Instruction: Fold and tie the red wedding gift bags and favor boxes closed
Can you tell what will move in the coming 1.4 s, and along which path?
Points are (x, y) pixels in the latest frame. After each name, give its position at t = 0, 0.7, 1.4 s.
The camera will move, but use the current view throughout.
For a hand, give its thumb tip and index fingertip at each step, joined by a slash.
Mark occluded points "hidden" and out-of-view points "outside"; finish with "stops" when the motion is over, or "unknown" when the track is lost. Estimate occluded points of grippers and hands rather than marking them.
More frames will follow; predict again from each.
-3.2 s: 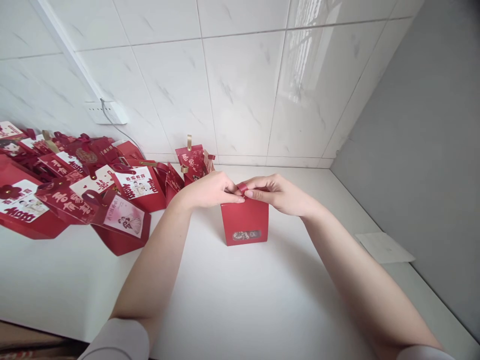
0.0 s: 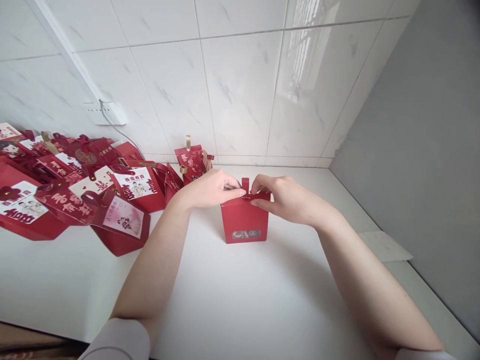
left hand: (245, 195)/(235, 203) (240, 200)/(233, 204) (242, 204)/(230, 207)

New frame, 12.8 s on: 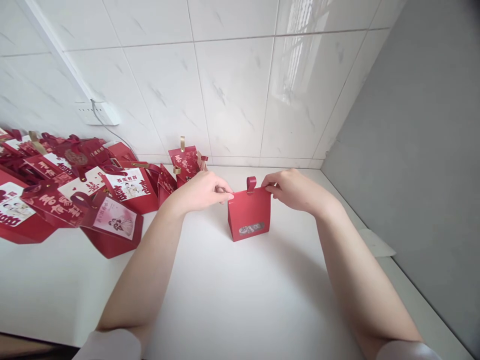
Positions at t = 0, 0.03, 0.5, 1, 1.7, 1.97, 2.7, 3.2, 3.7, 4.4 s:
red favor box with clear window and ribbon loop: (249, 214) (249, 214) (240, 194) (243, 194) (249, 190) (248, 193) (246, 195) (246, 194) (248, 192) (243, 193)
left hand: (233, 197)/(231, 202) (233, 197)/(230, 203) (227, 182)/(232, 183) unknown
right hand: (273, 186)/(266, 195) (272, 186)/(265, 194) (259, 203)/(250, 200) (259, 195)/(257, 200) (263, 194)/(261, 204) (262, 193)/(260, 204) (261, 198)/(256, 203) (259, 198)/(255, 202) (259, 196)/(252, 196) (257, 201)/(252, 195)

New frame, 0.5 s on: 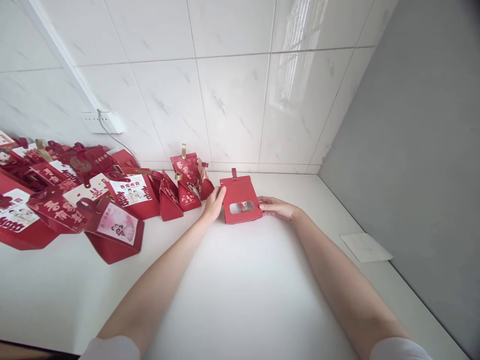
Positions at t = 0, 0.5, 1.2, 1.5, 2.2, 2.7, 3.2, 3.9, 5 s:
right hand: (258, 207)/(250, 204) (259, 199)/(256, 205) (262, 199)/(261, 209) (261, 198)/(259, 209) (260, 203)/(256, 208) (259, 203)/(254, 207) (258, 201)/(252, 201) (256, 206)/(251, 200) (259, 209)/(252, 201)

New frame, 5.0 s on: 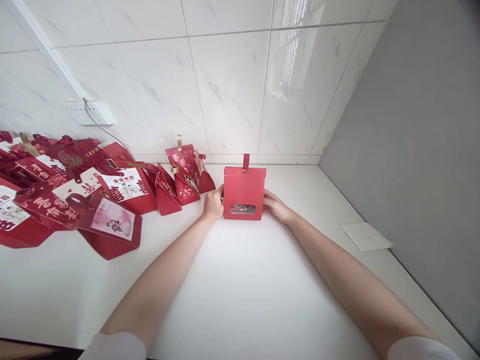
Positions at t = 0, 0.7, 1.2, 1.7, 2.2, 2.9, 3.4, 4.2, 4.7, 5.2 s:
red favor box with clear window and ribbon loop: (244, 193) (251, 187) (243, 190) (243, 190) (244, 189) (243, 189) (243, 188) (243, 191) (239, 187) (239, 184)
left hand: (228, 194)/(229, 193) (246, 208)/(235, 176) (235, 193)/(240, 180) (235, 192)/(240, 181) (235, 193)/(239, 180) (235, 192)/(240, 180) (235, 192)/(239, 180) (230, 188)/(225, 176) (226, 186)/(232, 185) (223, 182)/(234, 179)
right hand: (258, 201)/(251, 194) (254, 196)/(252, 191) (250, 204)/(250, 182) (251, 204)/(249, 183) (251, 204)/(248, 182) (251, 203)/(249, 182) (251, 203)/(249, 181) (253, 197)/(258, 177) (253, 200)/(261, 175) (256, 199)/(256, 179)

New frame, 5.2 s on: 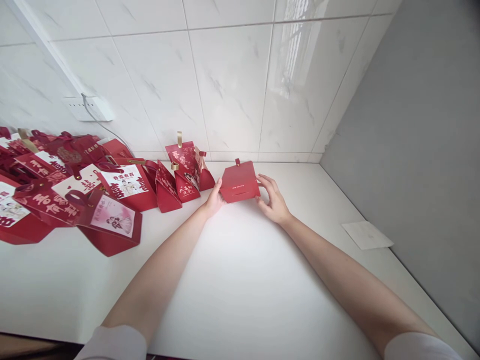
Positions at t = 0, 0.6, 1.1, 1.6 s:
left hand: (224, 179)/(235, 177) (233, 190)/(236, 178) (237, 190)/(241, 184) (230, 186)/(229, 177)
right hand: (257, 197)/(257, 177) (262, 189)/(254, 182) (251, 202)/(248, 197) (273, 181)/(266, 173)

